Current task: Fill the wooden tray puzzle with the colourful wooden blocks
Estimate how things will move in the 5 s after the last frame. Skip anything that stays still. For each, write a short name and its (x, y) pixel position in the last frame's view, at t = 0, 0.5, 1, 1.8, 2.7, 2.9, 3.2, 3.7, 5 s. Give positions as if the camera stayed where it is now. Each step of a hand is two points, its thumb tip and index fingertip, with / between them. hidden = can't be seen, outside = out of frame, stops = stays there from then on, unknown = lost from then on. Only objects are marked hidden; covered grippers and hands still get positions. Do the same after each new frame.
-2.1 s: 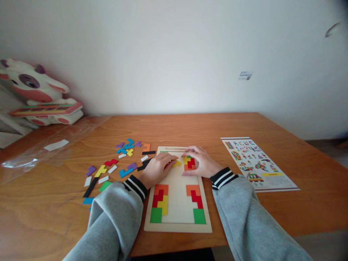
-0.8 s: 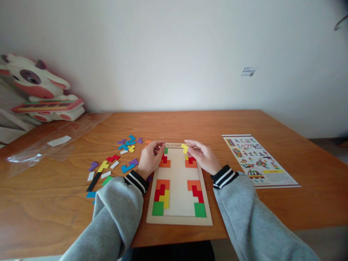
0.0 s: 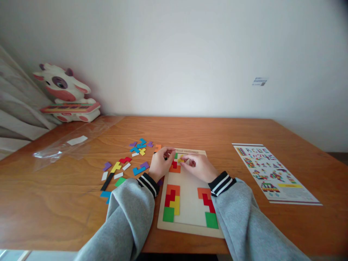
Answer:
yellow L-shaped wooden block: (142, 152) (142, 152) (142, 152) (142, 152) (151, 151) (151, 150) (152, 150) (151, 153) (194, 202)
left hand: (175, 151)/(175, 151) (175, 152)/(175, 151) (175, 151)/(175, 151) (175, 152)/(175, 152) (153, 151)/(153, 146) (151, 152)/(152, 145) (153, 152)/(152, 146) (155, 156)/(152, 150) (198, 212)/(198, 200)
right hand: (181, 162)/(180, 160) (178, 163)/(176, 162) (181, 163)/(176, 161) (176, 172)/(175, 163) (182, 164)/(179, 157) (186, 161)/(182, 154) (193, 155)/(190, 150) (192, 157)/(189, 152) (193, 149)/(190, 148)

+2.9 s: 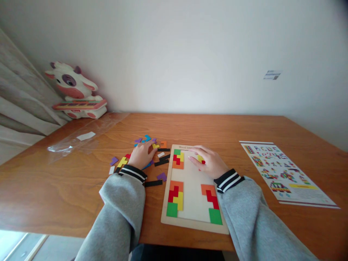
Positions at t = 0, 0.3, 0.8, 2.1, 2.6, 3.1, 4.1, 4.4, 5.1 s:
yellow L-shaped wooden block: (156, 146) (156, 147) (156, 149) (199, 199) (202, 200) (203, 202) (207, 208) (206, 205) (206, 205)
left hand: (156, 148)/(157, 142) (158, 148)/(157, 143) (160, 152)/(156, 146) (203, 208)/(203, 197) (207, 211)/(205, 195) (208, 215)/(206, 195) (210, 206)/(212, 192) (206, 190)/(208, 183) (185, 169)/(186, 158)
right hand: (191, 158)/(187, 151) (198, 152)/(195, 147) (197, 154)/(194, 149) (198, 146)/(195, 145) (197, 148)/(194, 145) (196, 149)/(194, 146) (196, 150)/(193, 148) (196, 149)/(193, 148) (191, 158)/(186, 153)

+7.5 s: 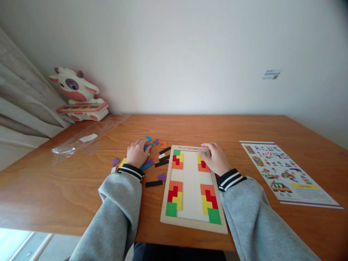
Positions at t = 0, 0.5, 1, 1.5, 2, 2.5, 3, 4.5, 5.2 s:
blue L-shaped wooden block: (148, 146) (151, 151) (151, 147) (166, 145) (184, 154) stops
blue L-shaped wooden block: (148, 138) (148, 138) (148, 138) (148, 138) (148, 138) (148, 138) (148, 138) (148, 138) (152, 145)
left hand: (150, 147)/(148, 142) (157, 151)/(155, 148) (151, 149)/(154, 145) (166, 147)/(165, 143) (185, 158)/(184, 155) (182, 156)/(183, 150) (181, 162)/(184, 157) (155, 146)/(156, 140) (155, 146)/(154, 142)
right hand: (199, 150)/(201, 146) (200, 150)/(201, 146) (200, 150)/(201, 146) (199, 149)/(198, 146) (187, 158)/(185, 157) (191, 154)/(188, 152) (188, 156)/(185, 157) (197, 152)/(194, 146) (198, 152)/(195, 146)

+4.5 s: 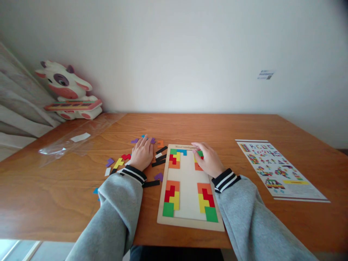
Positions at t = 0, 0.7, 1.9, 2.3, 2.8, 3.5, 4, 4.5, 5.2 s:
blue L-shaped wooden block: (144, 136) (148, 144) (189, 152) (192, 151) (189, 152) (190, 153) (189, 153) (187, 154) (190, 153)
left hand: (152, 145)/(153, 139) (152, 145)/(150, 141) (181, 155)/(181, 152) (182, 159)/(184, 158) (183, 161)/(186, 158) (184, 164)/(186, 158) (182, 163)/(188, 157) (182, 163)/(186, 157) (139, 152)/(137, 152)
right hand: (194, 151)/(191, 145) (195, 151)/(192, 145) (190, 155)/(185, 150) (195, 152)/(189, 149) (193, 154)/(186, 147) (191, 157)/(187, 144) (189, 159)/(182, 147) (188, 159)/(182, 151) (191, 155)/(185, 148)

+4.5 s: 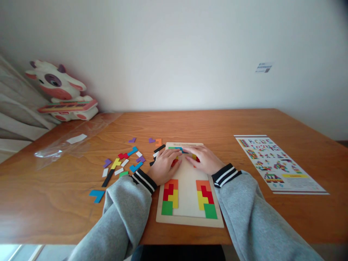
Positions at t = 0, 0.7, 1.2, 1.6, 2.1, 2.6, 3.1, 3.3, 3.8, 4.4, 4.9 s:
blue L-shaped wooden block: (136, 167) (136, 167) (137, 166) (142, 157) (175, 157) (181, 151) (187, 192) (185, 210) (180, 212) stops
left hand: (180, 161)/(184, 154) (137, 152)/(134, 152) (134, 171)/(141, 163) (145, 158)/(146, 156) (175, 158)/(172, 156) (181, 158)/(177, 155) (183, 172)/(186, 169) (182, 171)/(186, 170) (183, 172)/(185, 172) (168, 156)/(170, 153) (138, 152)/(140, 153)
right hand: (187, 157)/(180, 149) (189, 153)/(183, 145) (191, 151)/(184, 145) (189, 151)/(184, 146) (181, 157)/(179, 156) (181, 159)/(182, 156) (191, 189)/(188, 188) (185, 209)/(186, 206) (180, 211)/(183, 205) (179, 170)/(182, 172) (202, 137)/(202, 139)

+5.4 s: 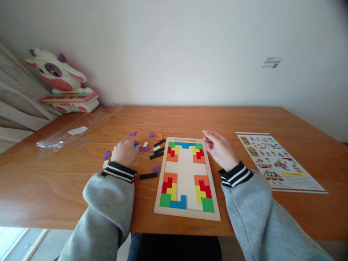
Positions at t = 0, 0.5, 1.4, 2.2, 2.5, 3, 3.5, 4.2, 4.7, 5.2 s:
blue L-shaped wooden block: (135, 144) (138, 146) (140, 153) (134, 145) (134, 145) (162, 149) (184, 156) (191, 193) (193, 204) (192, 206)
left hand: (141, 144)/(138, 144) (142, 147)/(143, 145) (142, 145)/(138, 146) (140, 145)/(139, 145) (138, 143)/(139, 142) (165, 142)/(163, 140) (183, 160)/(182, 151) (179, 163)/(183, 164) (180, 164)/(185, 167) (184, 178)/(190, 169)
right hand: (204, 133)/(205, 134) (203, 135)/(204, 135) (174, 160)/(181, 154) (176, 157)/(178, 153) (179, 155)/(179, 152) (178, 154)/(178, 149) (183, 152)/(183, 154) (183, 189)/(191, 187) (183, 201)/(194, 196) (190, 182)/(198, 179)

